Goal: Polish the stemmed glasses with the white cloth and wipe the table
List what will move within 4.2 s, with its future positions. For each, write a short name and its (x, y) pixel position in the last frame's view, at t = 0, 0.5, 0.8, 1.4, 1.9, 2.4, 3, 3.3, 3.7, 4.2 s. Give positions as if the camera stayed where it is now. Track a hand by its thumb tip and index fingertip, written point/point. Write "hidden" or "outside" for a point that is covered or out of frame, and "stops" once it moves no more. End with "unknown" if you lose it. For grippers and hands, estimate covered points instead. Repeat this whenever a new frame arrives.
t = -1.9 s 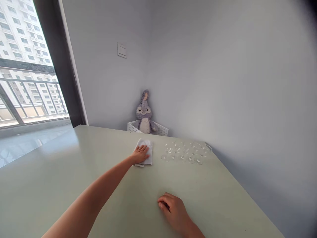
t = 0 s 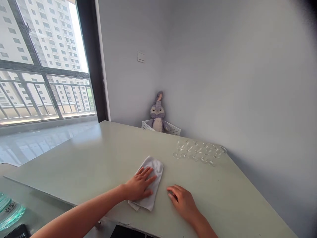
white cloth: (148, 183) (86, 161) (123, 180) (156, 191) (207, 184) (225, 185) (175, 197) (174, 193) (179, 198) (179, 198)
clear stemmed glass: (178, 148) (178, 148) (178, 148) (178, 148) (178, 148) (178, 148) (178, 149) (150, 139) (126, 135) (124, 134)
left hand: (151, 194)/(156, 177) (98, 157)/(91, 153) (132, 183)/(129, 170) (143, 182)/(144, 168) (143, 182)/(145, 178) (163, 154)/(162, 149) (181, 153)/(180, 151) (153, 143)/(152, 142) (130, 138)/(129, 137) (132, 145)/(130, 142)
right hand: (172, 194)/(167, 192) (172, 193)/(167, 193) (173, 185)/(170, 189) (149, 189)/(153, 173) (202, 179)/(200, 171) (219, 179)/(224, 176) (174, 195)/(170, 180) (172, 195)/(169, 181) (175, 181)/(172, 175) (181, 151)/(182, 150)

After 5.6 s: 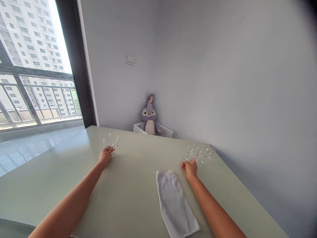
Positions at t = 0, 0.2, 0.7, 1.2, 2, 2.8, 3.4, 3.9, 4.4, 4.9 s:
clear stemmed glass: (190, 154) (190, 153) (185, 152) (143, 158) (101, 154) stops
clear stemmed glass: (199, 153) (199, 153) (199, 153) (199, 153) (199, 153) (200, 154) (158, 162) (103, 168) (97, 165) (98, 165)
left hand: (114, 150)/(113, 149) (114, 150)/(113, 149) (105, 153)/(100, 150) (149, 165)/(151, 165) (107, 157)/(107, 157) (100, 163)/(98, 160) (151, 176)/(152, 169) (111, 167)/(110, 167) (105, 166)/(103, 166) (98, 173)/(99, 166)
right hand: (185, 162)/(190, 157) (184, 158)/(189, 153) (179, 156)/(179, 155) (144, 170)/(145, 154) (187, 171)/(186, 164) (193, 158)/(195, 154) (157, 166)/(157, 158) (168, 169)/(166, 162) (203, 167)/(204, 163) (196, 157)/(199, 156)

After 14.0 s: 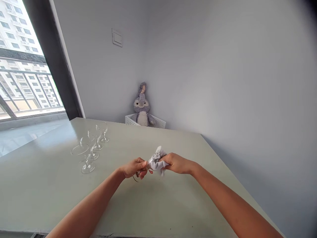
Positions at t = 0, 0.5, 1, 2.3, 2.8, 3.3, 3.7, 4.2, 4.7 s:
white cloth: (158, 162) (150, 156) (153, 147) (157, 155) (147, 160) (142, 178) (146, 179) stops
clear stemmed glass: (151, 165) (143, 160) (148, 152) (137, 147) (138, 148) (137, 147) (136, 146) (176, 138) (190, 140)
left hand: (148, 162)/(150, 174) (149, 163)/(146, 165) (146, 157)/(147, 160) (138, 147)/(139, 146) (137, 146)/(143, 150) unknown
right hand: (163, 168)/(161, 172) (147, 172)/(145, 159) (162, 140)/(154, 146) (159, 148)/(155, 154) (147, 158)/(144, 156) (143, 158)/(140, 169) (143, 154)/(141, 153) (173, 143)/(172, 144) (187, 145)/(188, 145)

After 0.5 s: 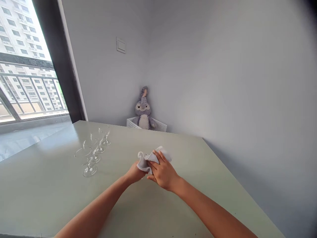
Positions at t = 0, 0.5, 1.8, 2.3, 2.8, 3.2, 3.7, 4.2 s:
white cloth: (153, 159) (155, 151) (159, 159) (149, 164) (145, 182) (148, 183) stops
clear stemmed glass: (146, 163) (150, 155) (140, 150) (141, 151) (140, 150) (139, 150) (178, 141) (192, 144)
left hand: (150, 167)/(148, 169) (148, 161)/(149, 164) (140, 150)/(141, 150) (139, 149)/(144, 153) unknown
right hand: (149, 176)/(147, 163) (164, 144)/(156, 150) (161, 152)/(157, 158) (149, 162)/(146, 160) (145, 162)/(142, 173) (145, 158)/(143, 156) (174, 147)/(174, 148) (189, 149)/(190, 149)

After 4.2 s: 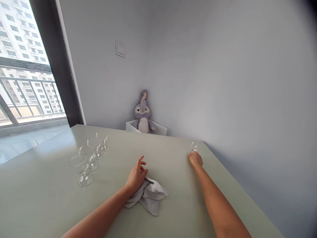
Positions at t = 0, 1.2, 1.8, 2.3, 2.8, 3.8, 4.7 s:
white cloth: (149, 194) (141, 194) (164, 172) (150, 187) (157, 190) (155, 176) (150, 162)
clear stemmed glass: (81, 169) (81, 170) (138, 160) (149, 170) (151, 174) (151, 172) (148, 162)
left hand: (146, 170)/(144, 157) (92, 171)/(81, 167) (139, 164)/(135, 157) (144, 171)/(147, 165) (150, 180)/(149, 175) (147, 175)/(143, 180) (142, 168)/(143, 157)
right hand: (190, 154)/(191, 154) (147, 178)/(146, 175) (164, 168)/(165, 157) (148, 177)/(144, 173) (154, 182)/(151, 179) (157, 178)/(151, 176) (157, 157)/(152, 159)

